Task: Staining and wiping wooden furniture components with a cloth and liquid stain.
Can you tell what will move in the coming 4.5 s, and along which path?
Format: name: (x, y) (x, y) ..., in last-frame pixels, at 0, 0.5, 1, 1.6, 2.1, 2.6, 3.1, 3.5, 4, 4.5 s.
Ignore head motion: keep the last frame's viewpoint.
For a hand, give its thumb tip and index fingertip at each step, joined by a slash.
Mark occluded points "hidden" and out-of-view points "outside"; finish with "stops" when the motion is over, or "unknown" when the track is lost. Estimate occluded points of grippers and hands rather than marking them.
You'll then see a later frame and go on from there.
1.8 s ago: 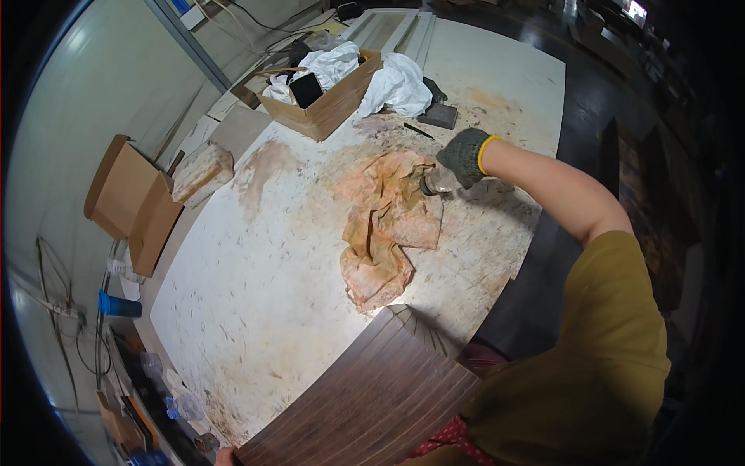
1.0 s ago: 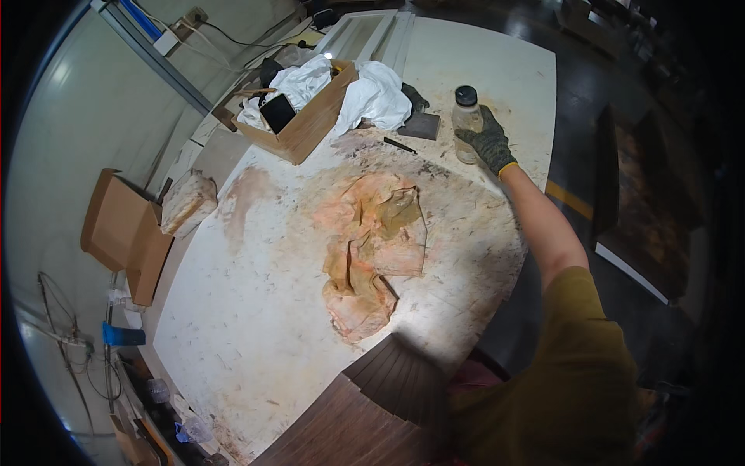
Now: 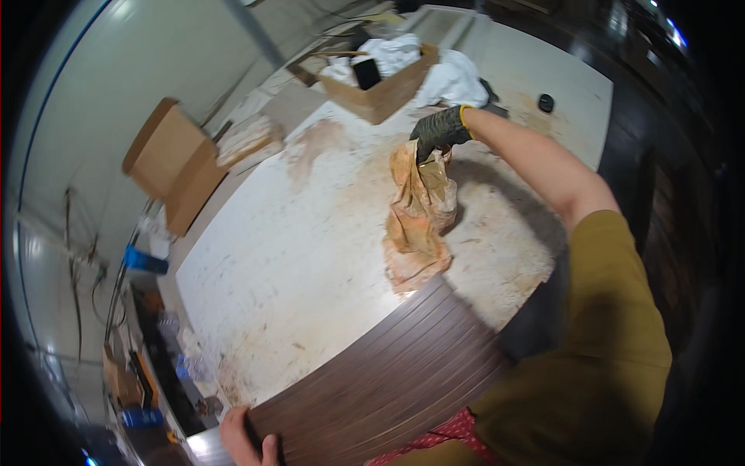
orange-stained wiping cloth: (419, 216) (271, 329) (244, 351) (193, 465) (291, 439) (283, 434) (263, 429) (275, 425) (261, 428) (277, 427)
stack of dark wooden panels: (372, 390) (336, 400) (336, 400) (287, 398) (282, 425) (288, 430) stops
left hand: (272, 434)/(243, 410) (254, 387)/(203, 342) (201, 378)/(203, 350) outside (274, 463)/(264, 453) (275, 462)/(264, 451) (262, 463)/(252, 461) (272, 453)/(263, 448) (261, 458)/(252, 456) (279, 459)/(270, 453)
right hand: (440, 168)/(419, 165) (245, 310)/(246, 315) (231, 342)/(229, 342) (297, 446)/(239, 388) outside/(225, 441) outside/(229, 438) outside/(229, 436) stops

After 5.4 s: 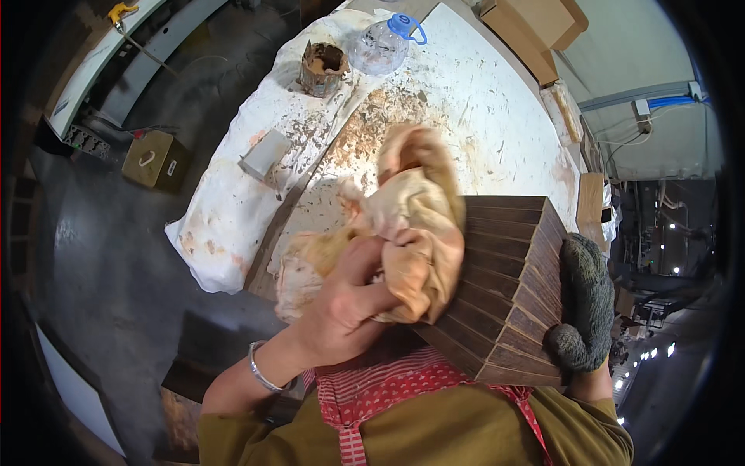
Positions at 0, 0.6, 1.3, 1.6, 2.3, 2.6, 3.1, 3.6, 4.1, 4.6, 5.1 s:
orange-stained wiping cloth: (402, 231) (346, 238) (375, 224) (347, 223) (331, 234) (346, 226) (336, 226) (365, 220) (315, 231) (494, 197) (475, 190)
stack of dark wooden panels: (501, 289) (487, 281) (497, 276) (494, 278) (485, 287) (488, 290) (491, 284) (503, 289) (483, 280) (510, 364) (508, 315)
left hand: (391, 298)/(402, 284) (336, 238)/(355, 223) (416, 249)/(417, 236) (403, 238)/(400, 226) (369, 249)/(370, 238) (384, 265)/(383, 248) (372, 267)/(372, 256) (394, 274)/(394, 262) (324, 254)/(326, 234) (496, 275)/(515, 219) (481, 211)/(484, 167)
right hand: (537, 355)/(566, 255) (545, 326)/(565, 249) (550, 318)/(568, 240) (554, 316)/(571, 241) (547, 330)/(567, 251) (550, 333)/(572, 250) (559, 332)/(575, 246) (559, 334)/(578, 253) (549, 325)/(558, 244) (550, 325)/(571, 245) (541, 336)/(566, 249)

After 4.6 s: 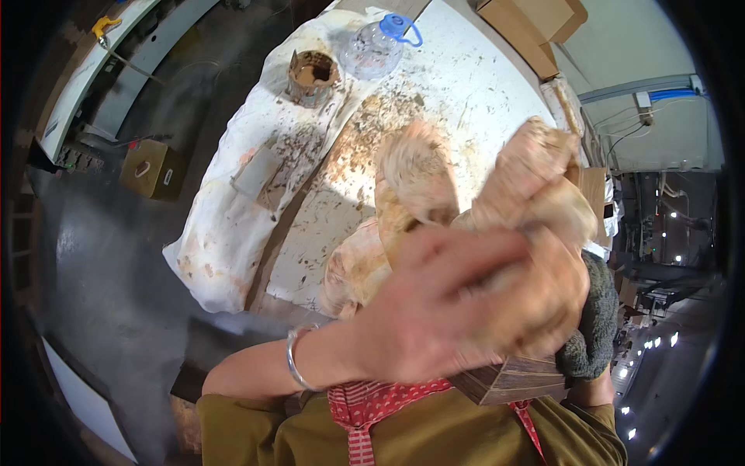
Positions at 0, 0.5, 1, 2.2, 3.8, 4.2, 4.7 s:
orange-stained wiping cloth: (489, 227) (469, 218) (339, 225) (439, 254) (352, 258) (311, 199) (334, 264)
stack of dark wooden panels: (506, 379) (504, 332) (473, 313) (517, 319) (494, 294) (491, 287) (491, 301)
left hand: (491, 306)/(510, 250) (475, 246)/(478, 189) (338, 228)/(341, 209) (447, 318)/(457, 297) (373, 248)/(374, 219) (295, 184)/(321, 159) (342, 249)/(348, 233)
right hand: (546, 341)/(568, 260) (536, 351)/(562, 265) (533, 373)/(556, 287) (535, 351)/(558, 262) (541, 324)/(570, 243) (552, 323)/(576, 244) (597, 317)/(595, 290)

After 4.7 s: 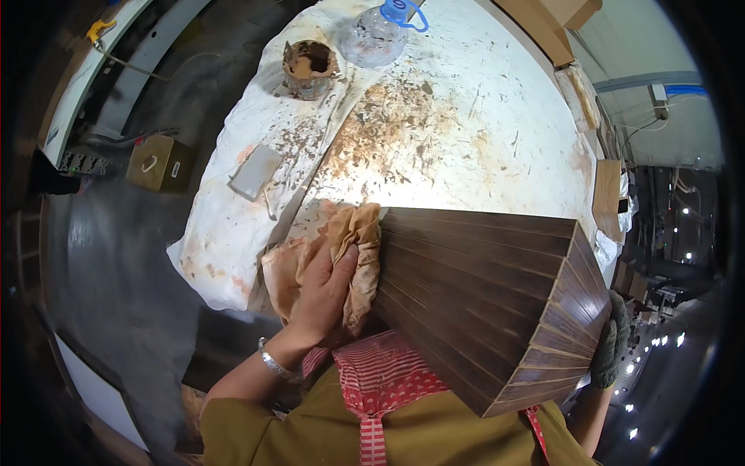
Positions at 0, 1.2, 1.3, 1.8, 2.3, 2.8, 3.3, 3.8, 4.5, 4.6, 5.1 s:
orange-stained wiping cloth: (338, 262) (359, 282) (374, 271) (330, 270) (413, 258) (414, 227) (387, 224) (407, 227) (339, 245) (350, 250) (443, 237)
stack of dark wooden panels: (501, 301) (513, 275) (513, 272) (509, 264) (527, 297) (521, 315) (501, 319) (502, 313) (517, 271) (523, 271) (564, 286)
left hand: (345, 247)/(353, 229) (396, 303)/(381, 259) (399, 312)/(399, 279) (383, 294)/(381, 272) (434, 285)/(444, 262) (441, 284)/(451, 256) (402, 296)/(411, 270) (421, 309)/(436, 299) (342, 229)/(349, 203) (360, 238)/(365, 208) (473, 332)/(501, 303)
right hand: (606, 326)/(607, 296) (608, 312)/(606, 295) (610, 311)/(607, 294) (610, 308)/(609, 291) (610, 314)/(603, 301) (611, 320)/(605, 306) (610, 319)/(603, 305) (608, 320)/(602, 304) (614, 310)/(611, 295) (616, 312)/(614, 296) (610, 309)/(609, 292)

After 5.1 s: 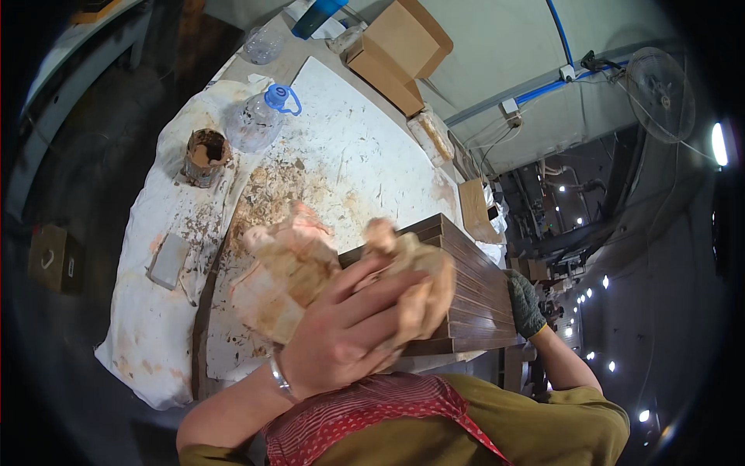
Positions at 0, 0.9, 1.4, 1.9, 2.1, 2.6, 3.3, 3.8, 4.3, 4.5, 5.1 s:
orange-stained wiping cloth: (349, 277) (347, 290) (352, 278) (356, 283) (348, 284) (357, 286) (405, 257) (388, 243) (363, 241) (365, 286) (362, 293)
stack of dark wooden panels: (460, 291) (434, 291) (430, 288) (426, 292) (425, 294) (431, 293) (444, 294) (421, 299) (417, 295) (436, 297) (437, 299)
left hand: (401, 337)/(412, 307) (378, 333)/(389, 304) (381, 330)/(397, 302) (372, 326)/(388, 299) (368, 330)/(381, 307) (377, 330)/(400, 302) (453, 315)/(457, 275) (423, 256)/(428, 192) (426, 212)/(412, 188) (426, 287)/(396, 224) (425, 303)/(405, 223)

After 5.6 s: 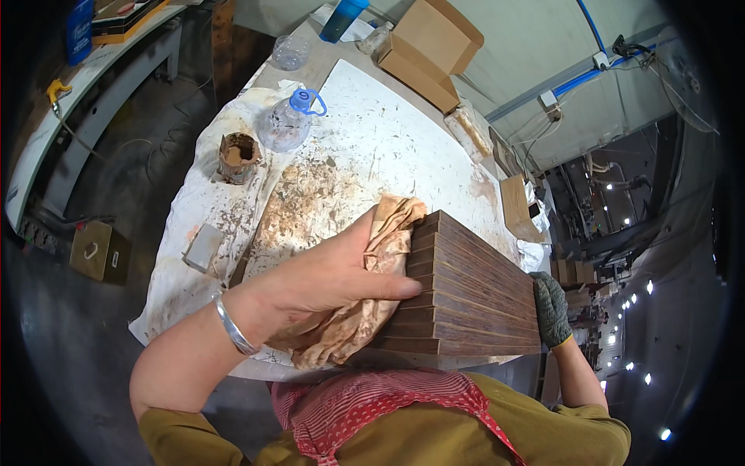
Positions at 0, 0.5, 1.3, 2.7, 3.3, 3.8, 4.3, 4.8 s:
orange-stained wiping cloth: (367, 280) (365, 279) (354, 273) (517, 257) (537, 278) (530, 329) (497, 319) (536, 318)
stack of dark wooden panels: (456, 291) (457, 286) (455, 284) (505, 317) (519, 327) (487, 323) (466, 328) (494, 397)
left hand: (427, 287)/(418, 210) (419, 287)/(420, 215) (387, 254)/(385, 228) (529, 238)/(520, 233) (535, 263)/(519, 250) (529, 295)/(516, 262) (540, 280)/(514, 247) (535, 289)/(506, 259)
right hand: (537, 287)/(530, 282) (537, 284)/(530, 279) (536, 286)/(531, 278) (546, 312)/(535, 289) (547, 283)/(537, 270) (525, 336)/(531, 324) (486, 337)/(493, 325) (534, 336)/(539, 326)

